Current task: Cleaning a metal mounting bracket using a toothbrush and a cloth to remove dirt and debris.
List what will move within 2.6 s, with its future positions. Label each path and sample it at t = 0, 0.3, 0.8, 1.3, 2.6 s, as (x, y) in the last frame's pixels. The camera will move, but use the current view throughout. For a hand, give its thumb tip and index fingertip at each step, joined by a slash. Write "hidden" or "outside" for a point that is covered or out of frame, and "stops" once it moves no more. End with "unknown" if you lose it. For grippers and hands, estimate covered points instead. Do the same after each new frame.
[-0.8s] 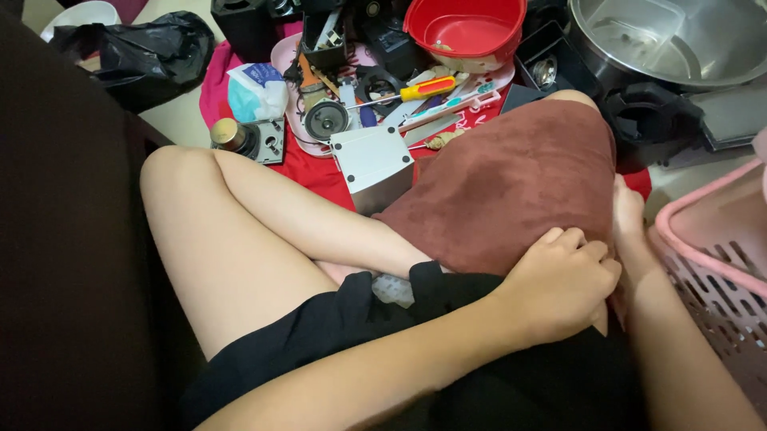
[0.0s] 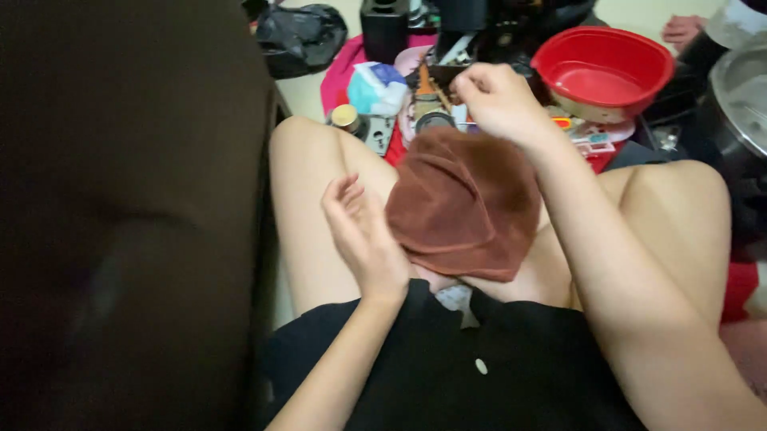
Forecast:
brown cloth: (461, 206) (407, 197) (457, 224) (454, 216) (451, 209)
left hand: (372, 198)/(351, 176) (477, 142)/(463, 90) (474, 127)/(456, 109) (465, 130)/(458, 120) (458, 118)/(452, 134)
right hand: (463, 85)/(456, 95) (453, 123)/(461, 111) (457, 122)/(469, 133) (470, 112)/(479, 127) (475, 121)/(471, 143)

